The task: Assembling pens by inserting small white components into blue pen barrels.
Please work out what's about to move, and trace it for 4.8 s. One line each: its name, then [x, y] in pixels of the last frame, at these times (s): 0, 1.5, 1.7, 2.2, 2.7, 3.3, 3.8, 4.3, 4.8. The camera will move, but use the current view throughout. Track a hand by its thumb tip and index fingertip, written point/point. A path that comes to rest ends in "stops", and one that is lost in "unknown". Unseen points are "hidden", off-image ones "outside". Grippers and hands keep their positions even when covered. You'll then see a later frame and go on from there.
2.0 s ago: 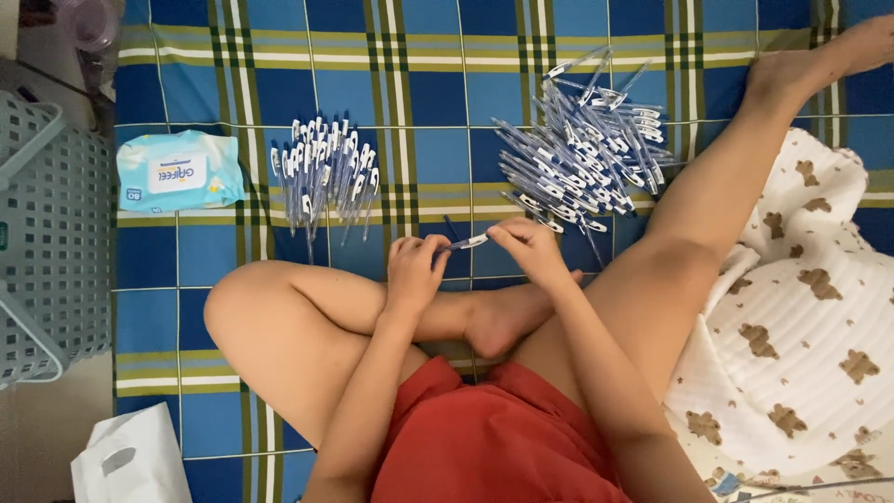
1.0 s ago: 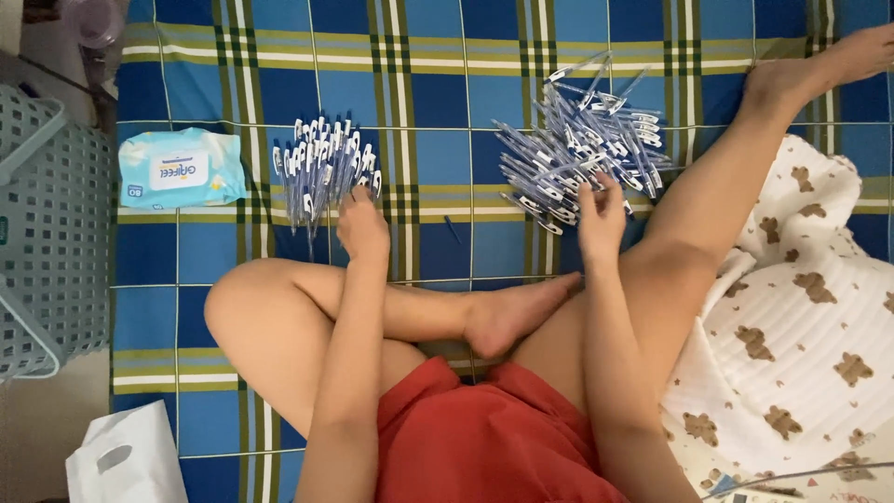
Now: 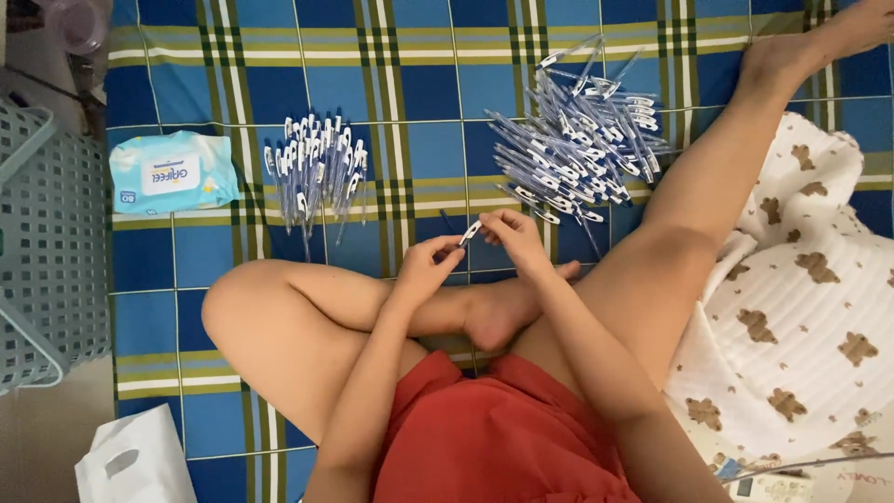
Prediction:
blue pen with white clip: [465, 239] [466, 249] [464, 247] [457, 221] [453, 215] [408, 222] [431, 233] [431, 235] [435, 242]
left hand: [464, 251]/[464, 238] [464, 255]/[474, 246] [463, 256]/[471, 248] [446, 218]/[455, 217] [439, 208]/[449, 211] [405, 219]/[411, 208] [431, 237]/[435, 229] [429, 238]/[434, 231] [432, 244]/[439, 237]
right hand: [481, 215]/[481, 225] [528, 184]/[522, 184] [537, 187]/[535, 185] [501, 201]/[480, 213] [493, 206]/[482, 213] [511, 193]/[508, 197] [502, 203]/[498, 210] [500, 211]/[497, 216] [497, 214]/[494, 215]

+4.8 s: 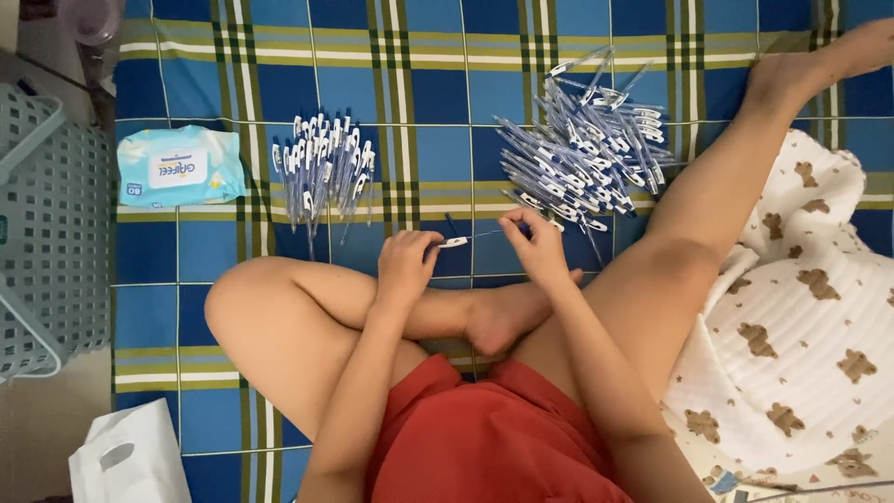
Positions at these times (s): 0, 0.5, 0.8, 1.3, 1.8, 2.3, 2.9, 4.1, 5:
blue pen with white clip: [440, 245] [445, 247] [448, 248] [449, 245] [459, 242] [461, 246] [484, 234] hidden hidden
blue pen with white clip: hidden hidden hidden [369, 186] [369, 186] [369, 186] [369, 186] [477, 243] [465, 226]
left hand: [436, 247]/[443, 240] [442, 249]/[446, 241] [446, 251]/[450, 243] [449, 247]/[454, 240] [455, 249]/[460, 241] [457, 251]/[462, 243] [463, 235]/[459, 219] [470, 258]/[470, 248] [449, 223]/[451, 223]
right hand: [503, 219]/[500, 220] [476, 236]/[474, 227] [474, 237]/[501, 186] [508, 211]/[488, 219] [502, 212]/[492, 207] [481, 227]/[484, 227] [502, 221]/[497, 218] [493, 215]/[491, 218] [509, 206]/[488, 213]

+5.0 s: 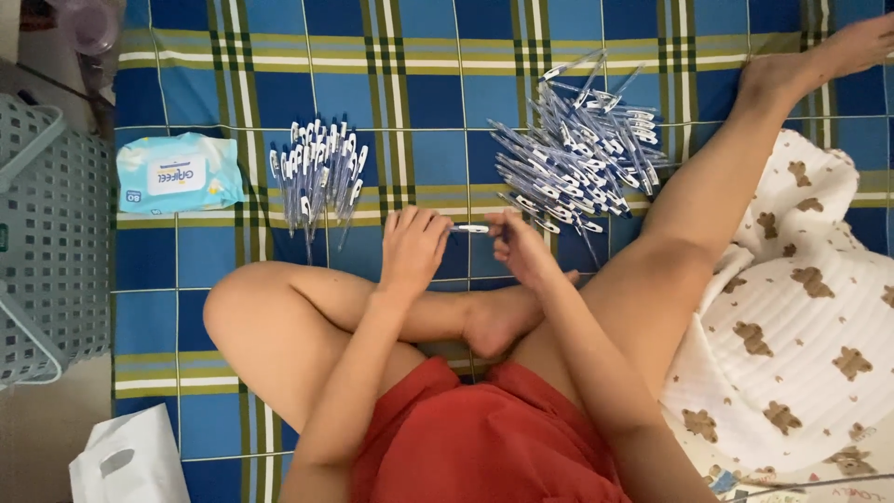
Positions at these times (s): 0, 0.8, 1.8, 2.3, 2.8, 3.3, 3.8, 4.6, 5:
blue pen with white clip: [462, 228] [432, 222] [434, 236] [437, 240] [450, 243] [457, 246] [459, 248] hidden hidden
blue pen with white clip: [349, 212] [349, 212] [349, 212] [349, 212] [349, 212] [349, 212] [349, 212] [350, 204] [388, 219]
left hand: [447, 225]/[448, 225] [421, 221]/[421, 220] [428, 244]/[428, 238] [428, 246]/[429, 240] [443, 253]/[443, 246] [449, 256]/[449, 249] [451, 259]/[452, 250] [351, 207]/[346, 210] [382, 228]/[374, 212]
right hand: [506, 208]/[486, 215] [510, 207]/[502, 215] [523, 203]/[510, 212] [526, 202]/[513, 212] [505, 221]/[494, 205] [504, 214]/[499, 204] [481, 230]/[486, 226] [579, 181]/[587, 179] [539, 195]/[541, 183]

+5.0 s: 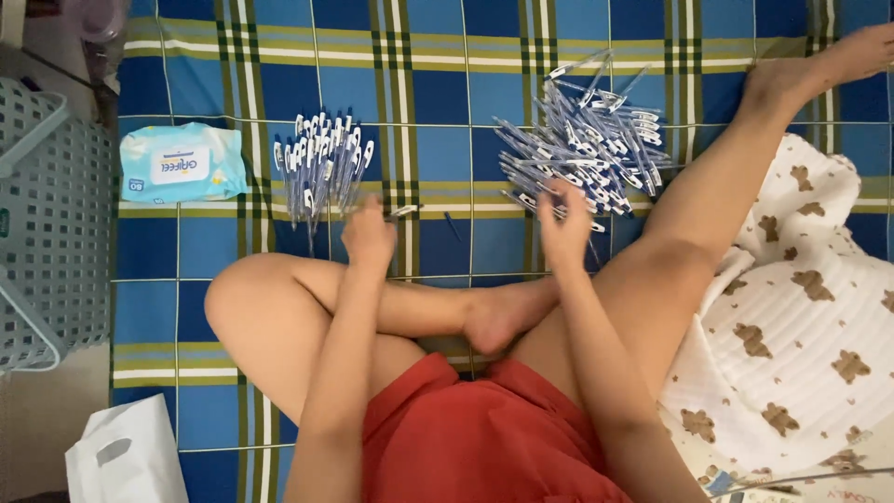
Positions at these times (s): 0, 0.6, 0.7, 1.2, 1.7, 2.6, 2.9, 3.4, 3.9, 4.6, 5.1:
blue pen with white clip: [391, 214] [466, 238] [466, 241] [453, 229] [455, 212] [404, 214] [406, 213] [426, 225] [436, 231] [458, 243] [459, 242]
left hand: [385, 223]/[377, 207] [460, 245]/[469, 235] [459, 249]/[466, 238] [445, 233]/[458, 224] [442, 210]/[454, 211] [405, 216]/[410, 203] [405, 217]/[415, 207] [419, 228]/[426, 219] [429, 238]/[436, 228] [452, 250]/[458, 238] [453, 250]/[457, 238]
right hand: [542, 193]/[546, 182] [494, 211]/[486, 212] [504, 208]/[492, 206] [517, 211]/[505, 213] [491, 212]/[476, 221] [510, 209]/[504, 213] [506, 209]/[504, 214] [509, 208]/[500, 213] [494, 220]/[491, 220] [500, 213]/[493, 205] [486, 220]/[487, 217]

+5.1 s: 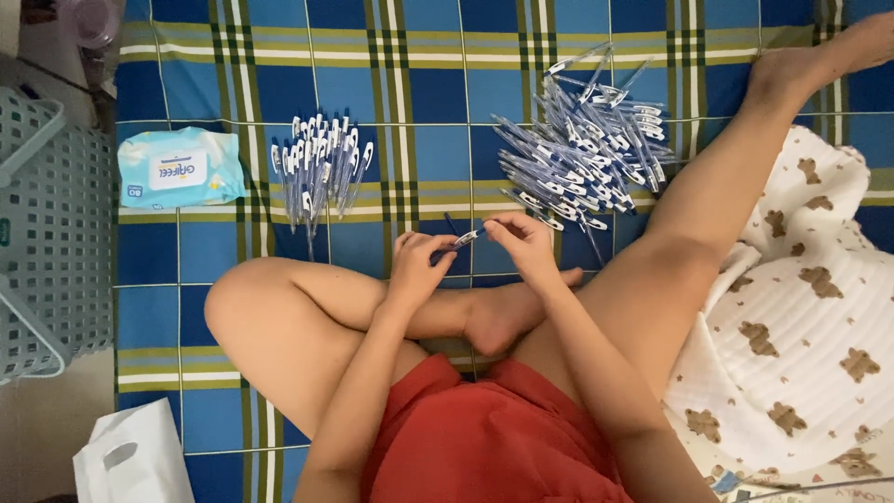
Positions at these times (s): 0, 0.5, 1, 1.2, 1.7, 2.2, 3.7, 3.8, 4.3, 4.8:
blue pen with white clip: [358, 177] [358, 177] [356, 177] [381, 185] [471, 241] [475, 241] [454, 214] [447, 212] [404, 197] [431, 229]
left hand: [453, 250]/[457, 238] [457, 257]/[461, 246] [375, 208]/[359, 179] [376, 199]/[369, 177] [467, 254]/[472, 246] [465, 251]/[471, 247] [428, 211]/[439, 208] [418, 210]/[431, 206] [400, 215]/[411, 208] [419, 235]/[423, 231]
right hand: [486, 221]/[487, 217] [471, 243]/[467, 231] [581, 175]/[607, 161] [583, 179]/[600, 165] [507, 205]/[496, 210] [499, 212]/[503, 220] [506, 207]/[500, 210] [508, 207]/[502, 206] [514, 207]/[512, 199] [518, 208]/[519, 201]

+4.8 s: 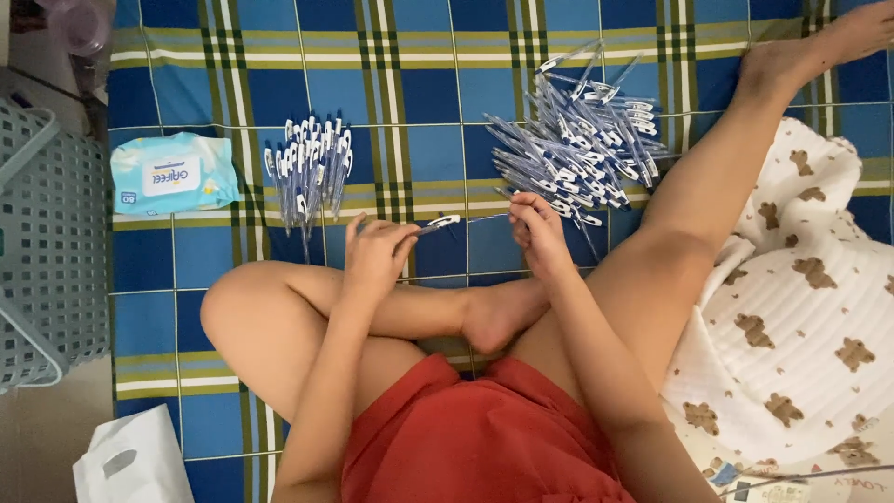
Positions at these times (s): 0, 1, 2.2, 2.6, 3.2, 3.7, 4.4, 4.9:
blue pen with white clip: [426, 228] [456, 242] [462, 242] [527, 191] hidden hidden hidden hidden
blue pen with white clip: hidden hidden hidden hidden [341, 188] [485, 238] stops
left hand: [414, 234]/[418, 230] [446, 253]/[449, 248] [452, 259]/[456, 251] [391, 200]/[389, 198] [359, 201]/[356, 192] [469, 259]/[473, 249] stops
right hand: [513, 205]/[513, 198] [503, 209]/[490, 211] [474, 222]/[476, 221] [551, 192]/[553, 181] [576, 181]/[590, 166] [501, 204]/[501, 211] stops

